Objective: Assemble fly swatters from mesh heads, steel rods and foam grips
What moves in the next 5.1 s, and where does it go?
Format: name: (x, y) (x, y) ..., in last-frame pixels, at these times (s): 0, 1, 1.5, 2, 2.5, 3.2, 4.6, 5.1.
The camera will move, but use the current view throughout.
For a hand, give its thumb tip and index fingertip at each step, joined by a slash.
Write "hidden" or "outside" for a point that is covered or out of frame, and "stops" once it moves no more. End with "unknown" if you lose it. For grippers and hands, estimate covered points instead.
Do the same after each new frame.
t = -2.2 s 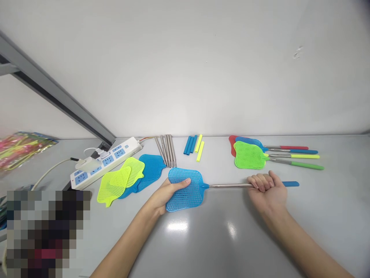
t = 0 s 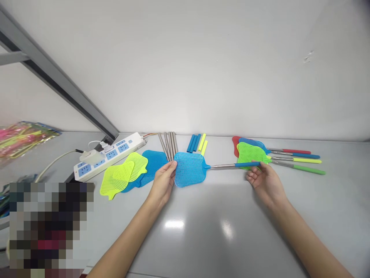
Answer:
blue fly swatter with blue grip: (216, 168) (215, 164) (217, 160) (220, 160) (220, 160) (244, 164) (280, 165) (282, 167)
left hand: (179, 162)/(180, 162) (176, 161)/(176, 159) (167, 158)/(178, 158) (180, 167)/(183, 160) (182, 168)/(186, 159) (206, 189)/(212, 175) (192, 175)/(197, 175) (179, 165)/(179, 160)
right hand: (260, 162)/(258, 165) (267, 160)/(258, 162) (268, 161)/(260, 161) (259, 163)/(256, 163) (260, 163)/(258, 164) (278, 155)/(276, 158) (307, 164)/(307, 157) (257, 163)/(252, 161)

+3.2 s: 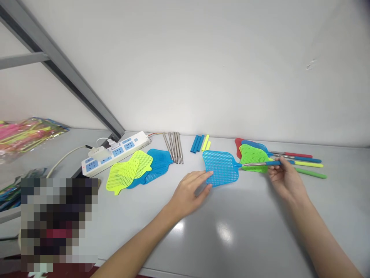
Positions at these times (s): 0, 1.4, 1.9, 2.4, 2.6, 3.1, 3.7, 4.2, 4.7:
blue fly swatter with blue grip: (246, 165) (282, 168) stops
steel rod: (180, 148) (180, 148) (180, 148) (180, 148) (180, 146) (180, 144) (230, 179) (226, 175) (226, 175)
left hand: (210, 187)/(215, 173) (196, 173)/(201, 174) (183, 164)/(183, 159) (185, 159)/(181, 161) (185, 154)/(182, 157) (183, 150)/(181, 160) (213, 184)/(214, 195) (205, 180)/(208, 187) (169, 165)/(171, 161)
right hand: (281, 157)/(278, 160) (309, 167)/(309, 160) (259, 164)/(254, 162) (240, 171)/(235, 172) (240, 171)/(235, 171) (240, 170)/(235, 171) (229, 184)/(221, 181) (234, 170)/(226, 174) (234, 168)/(226, 173)

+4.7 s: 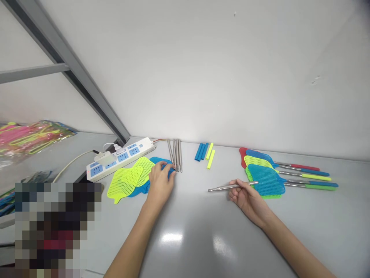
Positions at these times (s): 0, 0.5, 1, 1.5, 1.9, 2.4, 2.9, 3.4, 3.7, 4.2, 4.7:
steel rod: (233, 186) (230, 181) (229, 179) (231, 180) (233, 179) (235, 179) (234, 181) (245, 190) (244, 192) stops
yellow foam grip: (211, 159) (211, 159) (211, 159) (211, 159) (211, 159) (211, 158) (218, 157) (231, 153) (224, 152) stops
yellow mesh swatter head: (123, 183) (123, 183) (129, 180) (136, 180) (156, 180) (155, 184) stops
yellow mesh swatter head: (142, 171) (144, 168) (143, 171) (147, 172) (162, 172) stops
left hand: (174, 172)/(175, 168) (163, 167)/(154, 160) (142, 178)/(121, 175) (146, 180)/(124, 171) (169, 176)/(151, 163) (214, 166)/(210, 163) (219, 165)/(216, 168) (233, 157)/(234, 157) (226, 155)/(229, 158) (222, 153)/(227, 160) (224, 155)/(229, 162)
right hand: (240, 179)/(232, 183) (235, 174)/(229, 177) (235, 173)/(228, 176) (236, 174)/(229, 176) (236, 173)/(229, 175) (238, 172)/(233, 176) (238, 171)/(233, 178) (241, 169)/(240, 183) (239, 172)/(235, 185) (235, 173)/(229, 181) (235, 174)/(229, 184)

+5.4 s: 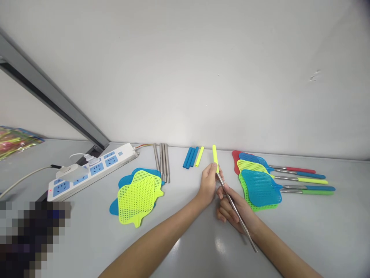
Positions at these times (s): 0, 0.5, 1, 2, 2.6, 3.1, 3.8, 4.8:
steel rod: (235, 210) (239, 211) (244, 213) (230, 199) stops
yellow foam grip: (216, 159) (219, 162) (224, 165) (205, 159) (214, 164) (210, 165) (217, 170) (215, 173)
left hand: (216, 164)/(222, 172) (221, 167)/(227, 176) (226, 169)/(231, 182) (206, 162)/(215, 169) (215, 166)/(222, 177) (208, 161)/(220, 169) (222, 166)/(232, 178) (218, 167)/(208, 155)
right hand: (226, 185)/(221, 197) (230, 182)/(228, 201) (233, 181)/(239, 206) (225, 185)/(223, 199) (232, 181)/(229, 200) (231, 182)/(227, 202) (234, 181)/(229, 200) (232, 182)/(225, 200)

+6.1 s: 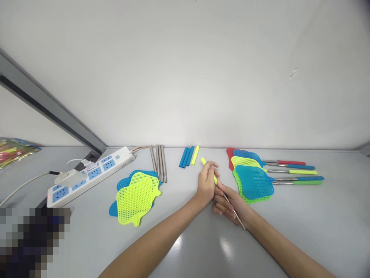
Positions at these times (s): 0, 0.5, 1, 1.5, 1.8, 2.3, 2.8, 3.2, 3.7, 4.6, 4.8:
steel rod: (225, 197) (224, 196) (218, 194) (221, 193) (222, 194) (224, 198) (224, 199) (223, 197) (223, 195) (221, 192) (215, 186)
yellow foam grip: (209, 171) (208, 171) (201, 170) (205, 170) (206, 171) (208, 175) (208, 176) (209, 177) (209, 174) (208, 173) (203, 168)
left hand: (213, 168)/(219, 168) (211, 166)/(213, 167) (199, 163)/(201, 164) (204, 164)/(207, 163) (206, 166)/(209, 166) (209, 171)/(212, 172) (209, 172)/(213, 174) (208, 170)/(208, 165) (211, 169)/(198, 158) (205, 161)/(205, 163) (197, 152)/(200, 157)
right hand: (223, 179)/(221, 196) (223, 179)/(220, 196) (218, 186)/(221, 203) (220, 183)/(224, 200) (220, 184)/(225, 202) (224, 183)/(226, 203) (224, 183)/(225, 204) (225, 182)/(224, 203) (225, 181)/(223, 201) (223, 182)/(219, 199) (221, 183)/(221, 201)

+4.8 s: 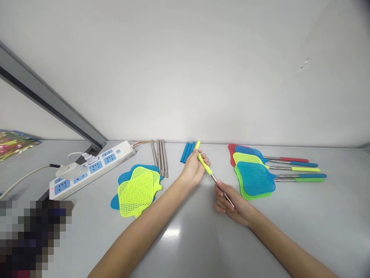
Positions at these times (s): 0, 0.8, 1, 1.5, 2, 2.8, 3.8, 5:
steel rod: (216, 181) (214, 183) (215, 184) (216, 187) (217, 188) (219, 192) (219, 194) (217, 206)
yellow foam grip: (205, 164) (203, 165) (204, 167) (205, 170) (207, 172) (209, 177) (211, 175) (216, 187)
left hand: (198, 148)/(202, 152) (201, 147)/(198, 157) (200, 149)/(197, 160) (201, 153)/(197, 164) (203, 156)/(199, 165) (206, 160)/(202, 170) (208, 156)/(207, 166) (222, 166)/(217, 176)
right hand: (223, 179)/(223, 196) (219, 183)/(225, 197) (219, 184)/(226, 197) (220, 184)/(226, 197) (220, 184)/(226, 198) (219, 185)/(226, 199) (217, 190)/(219, 198) (207, 202)/(223, 217)

